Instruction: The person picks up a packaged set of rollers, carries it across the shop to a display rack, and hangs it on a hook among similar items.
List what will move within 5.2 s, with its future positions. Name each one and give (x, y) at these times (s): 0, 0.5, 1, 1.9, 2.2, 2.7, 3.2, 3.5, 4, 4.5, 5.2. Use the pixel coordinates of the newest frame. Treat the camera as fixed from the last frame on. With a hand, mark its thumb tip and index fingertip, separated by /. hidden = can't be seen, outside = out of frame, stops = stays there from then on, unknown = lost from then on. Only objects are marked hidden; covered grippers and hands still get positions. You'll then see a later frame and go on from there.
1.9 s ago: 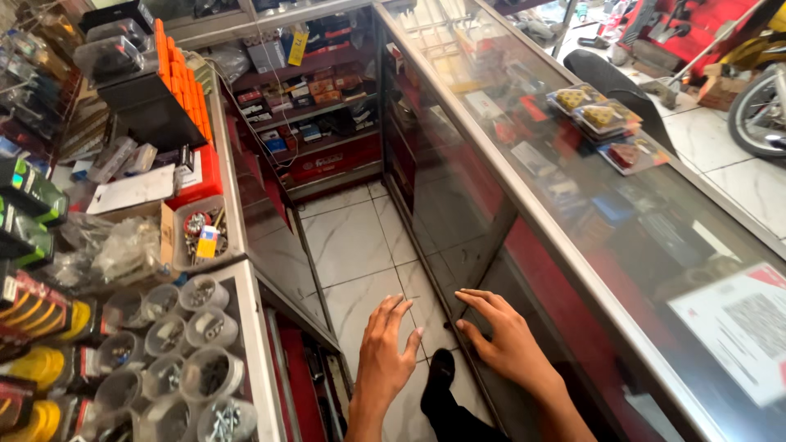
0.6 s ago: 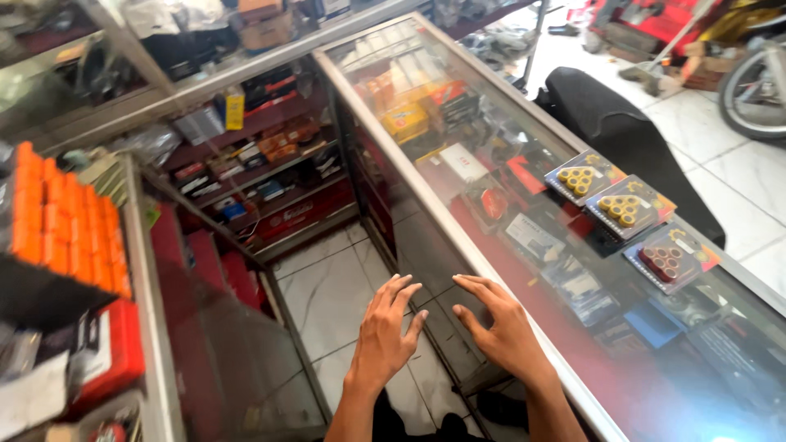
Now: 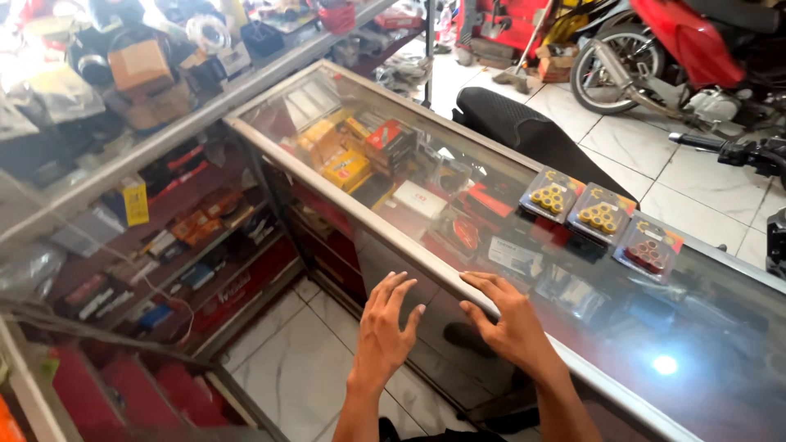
blister pack of yellow rollers: (551, 195) (551, 195) (551, 195) (551, 195) (551, 195) (564, 180) (555, 182) (551, 181) (526, 191) (490, 218) (520, 291)
left hand: (420, 307)/(412, 279) (399, 268)/(396, 245) (441, 208)/(444, 186) (509, 166)/(515, 145) (532, 168)/(529, 150) (541, 178)/(539, 161) (539, 170)/(528, 166) (529, 175)/(521, 167) (503, 174)/(508, 162) (468, 175)/(481, 181) (499, 246)/(506, 261)
right hand: (465, 304)/(463, 273) (452, 264)/(456, 239) (497, 207)/(510, 185) (525, 171)/(546, 150) (529, 177)/(549, 157) (533, 183)/(545, 157) (528, 180)/(541, 160) (531, 173)/(545, 157) (519, 177)/(546, 161) (477, 210)/(511, 192) (501, 275)/(550, 273)

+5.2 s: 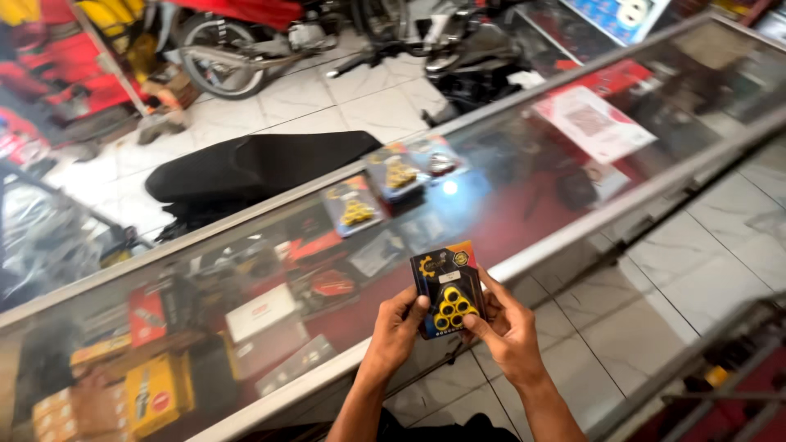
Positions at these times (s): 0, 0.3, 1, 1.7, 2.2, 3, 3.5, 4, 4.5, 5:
blister pack of yellow rollers: (448, 290) (604, 294) outside outside outside outside outside outside outside outside
left hand: (426, 296)/(437, 295) (560, 301)/(566, 300) outside outside outside outside outside outside outside outside
right hand: (465, 314)/(475, 266) (614, 322)/(626, 277) outside outside outside outside outside outside outside outside

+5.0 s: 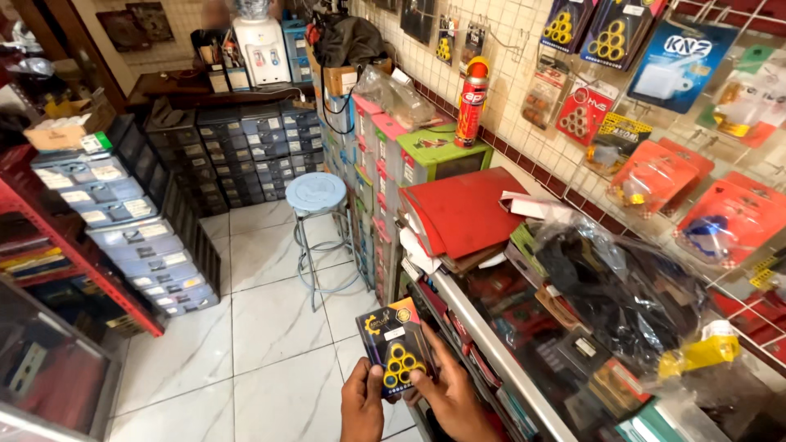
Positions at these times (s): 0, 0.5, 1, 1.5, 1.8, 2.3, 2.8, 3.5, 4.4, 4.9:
blister pack of yellow rollers: (397, 349) (370, 295) (374, 219) (380, 184) (375, 165) (341, 138) (353, 131) (397, 124) (414, 104) (428, 4)
left hand: (378, 364)/(388, 376) (354, 314)/(362, 324) (359, 234)/(365, 245) (366, 196)/(371, 205) (363, 177)/(367, 185) (331, 143)/(338, 142) (345, 134)/(354, 135) (391, 119)/(398, 126) (407, 95)/(417, 101) outside
right hand: (411, 371)/(421, 323) (381, 306)/(393, 273) (382, 224)/(394, 205) (387, 187)/(399, 171) (379, 169)/(394, 154) (340, 138)/(357, 127) (350, 135)/(367, 124) (394, 134)/(417, 122) (406, 121)/(432, 110) (430, 36)/(447, 12)

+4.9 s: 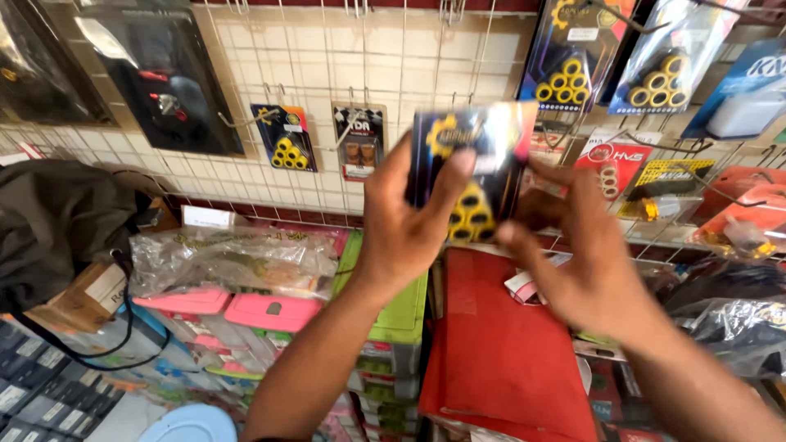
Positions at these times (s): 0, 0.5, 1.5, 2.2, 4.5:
blister pack of yellow rollers: (472, 173) (500, 75) (499, 74) (493, 85) (507, 64)
left hand: (467, 156)/(469, 134) (502, 35)/(503, 23) (511, 11)/(505, 5) (503, 24)/(502, 9) unknown
right hand: (509, 233)/(537, 171) (533, 34)/(548, 18) (540, 26)/(541, 25) (533, 36)/(532, 34) (510, 110)/(509, 64)

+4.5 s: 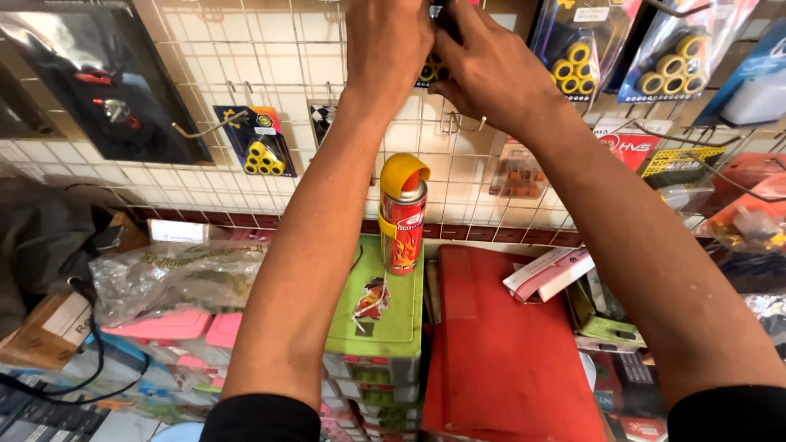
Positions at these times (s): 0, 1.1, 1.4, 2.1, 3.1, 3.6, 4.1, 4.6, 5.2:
blister pack of yellow rollers: (436, 37) (419, 14) (419, 14) (419, 14) hidden hidden hidden hidden hidden
right hand: (446, 86)/(437, 37) (466, 89)/(440, 35) (456, 204)/(438, 157) (342, 430)/(328, 390) outside outside unknown

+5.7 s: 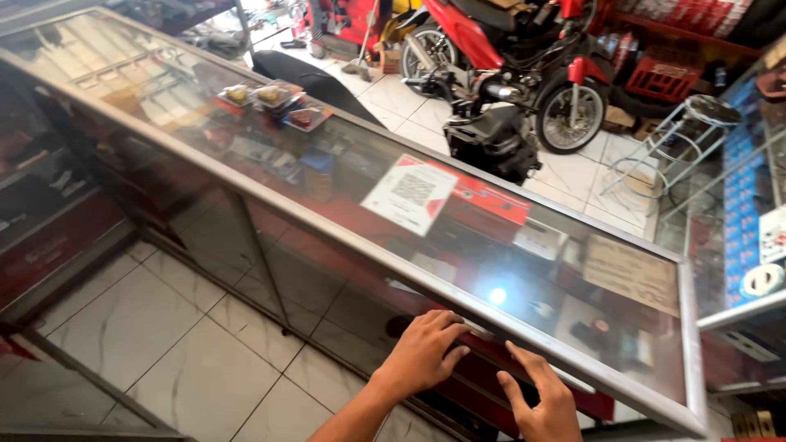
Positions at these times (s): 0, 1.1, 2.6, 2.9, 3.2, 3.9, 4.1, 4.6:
left hand: (466, 352)/(467, 330) (184, 264)/(180, 246) (113, 161)/(110, 147) (64, 142)/(64, 132) (55, 134)/(55, 123) (104, 81)/(107, 72) (124, 69)/(128, 60) (158, 49)/(165, 41)
right hand: (502, 374)/(511, 342) (202, 250)/(199, 225) (114, 132)/(112, 118) (70, 122)/(74, 108) (54, 110)/(58, 97) (113, 64)/(119, 53) (140, 62)/(148, 50) (169, 54)/(181, 43)

